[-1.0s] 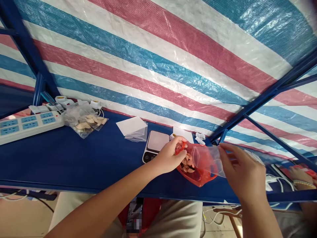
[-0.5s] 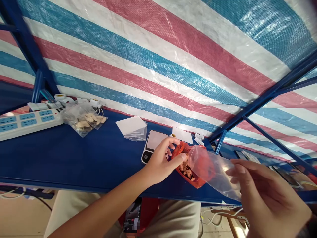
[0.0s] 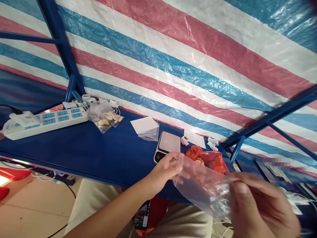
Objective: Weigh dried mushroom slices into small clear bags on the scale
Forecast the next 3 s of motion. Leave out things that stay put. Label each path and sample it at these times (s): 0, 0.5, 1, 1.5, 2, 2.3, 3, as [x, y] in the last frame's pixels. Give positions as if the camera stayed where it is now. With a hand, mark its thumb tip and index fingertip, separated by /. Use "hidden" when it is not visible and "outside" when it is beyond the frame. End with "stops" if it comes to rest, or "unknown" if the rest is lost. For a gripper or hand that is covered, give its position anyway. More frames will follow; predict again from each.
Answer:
small clear plastic bag: [203, 186] [131, 168] [120, 160] [120, 161] [120, 159] [125, 151] [147, 127]
left hand: [184, 162]/[185, 158] [126, 153]/[123, 148] [110, 149]/[108, 144] [111, 149]/[109, 147] [112, 154]/[104, 142] [118, 146]/[113, 139] [143, 123]/[137, 118]

